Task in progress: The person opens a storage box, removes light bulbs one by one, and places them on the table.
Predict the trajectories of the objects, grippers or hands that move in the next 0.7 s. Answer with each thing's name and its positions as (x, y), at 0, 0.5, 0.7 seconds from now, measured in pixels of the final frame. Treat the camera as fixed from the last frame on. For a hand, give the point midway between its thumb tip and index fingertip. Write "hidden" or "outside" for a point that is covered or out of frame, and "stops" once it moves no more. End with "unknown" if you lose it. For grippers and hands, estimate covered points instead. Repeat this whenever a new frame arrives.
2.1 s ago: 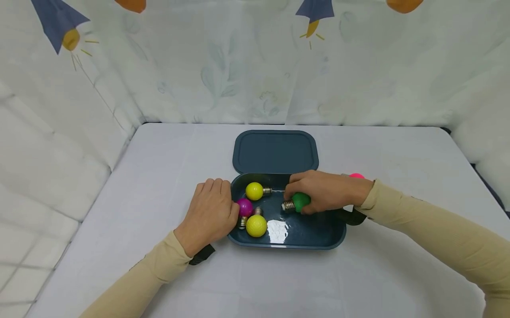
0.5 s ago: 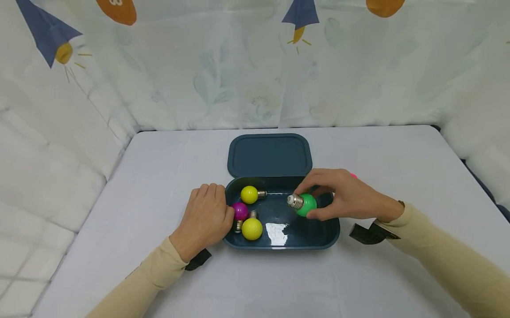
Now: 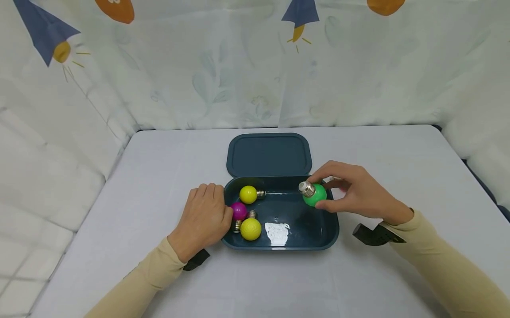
green light bulb: (314, 194) (326, 182) hidden
right hand: (307, 197) (322, 183) unknown

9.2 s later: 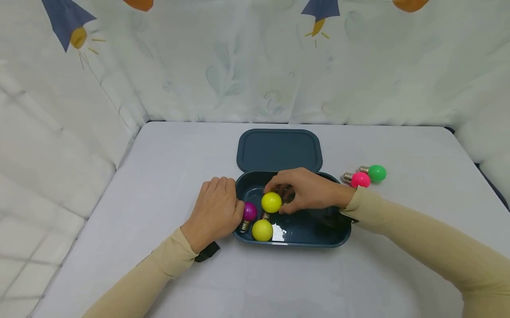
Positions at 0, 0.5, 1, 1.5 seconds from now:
yellow light bulb: (273, 202) (284, 199) (299, 190) (321, 182)
right hand: (264, 205) (276, 201) (293, 192) (316, 184)

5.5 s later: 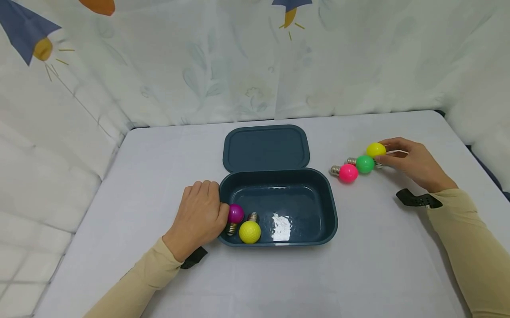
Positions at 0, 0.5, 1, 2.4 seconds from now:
right hand: (373, 152) (373, 152) (379, 146) (381, 145)

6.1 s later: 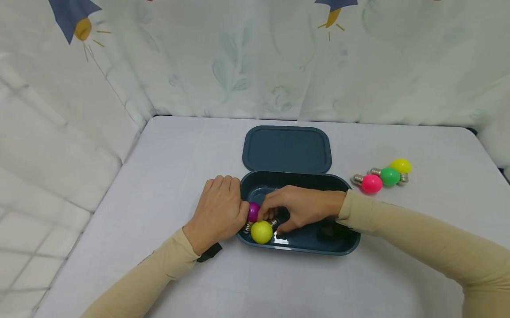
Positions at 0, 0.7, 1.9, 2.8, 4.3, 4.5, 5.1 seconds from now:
yellow light bulb: (262, 231) (263, 232) (268, 229) (289, 216) (363, 183) (371, 179) (391, 181)
right hand: (261, 231) (261, 232) (265, 227) (288, 214) (362, 186) (369, 182) (390, 185)

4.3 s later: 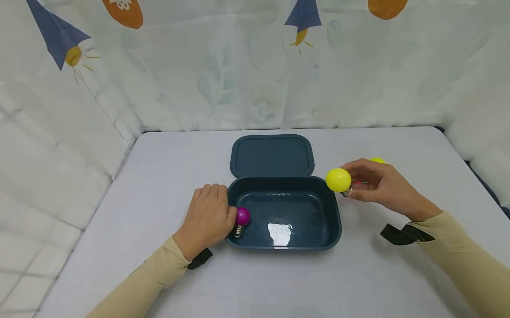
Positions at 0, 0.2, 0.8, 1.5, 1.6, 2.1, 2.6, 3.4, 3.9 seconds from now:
yellow light bulb: (339, 181) (346, 177) (366, 178) (371, 190) stops
right hand: (338, 184) (345, 180) (366, 182) (372, 193) (373, 193) (375, 194) (376, 194) (386, 189) (378, 182)

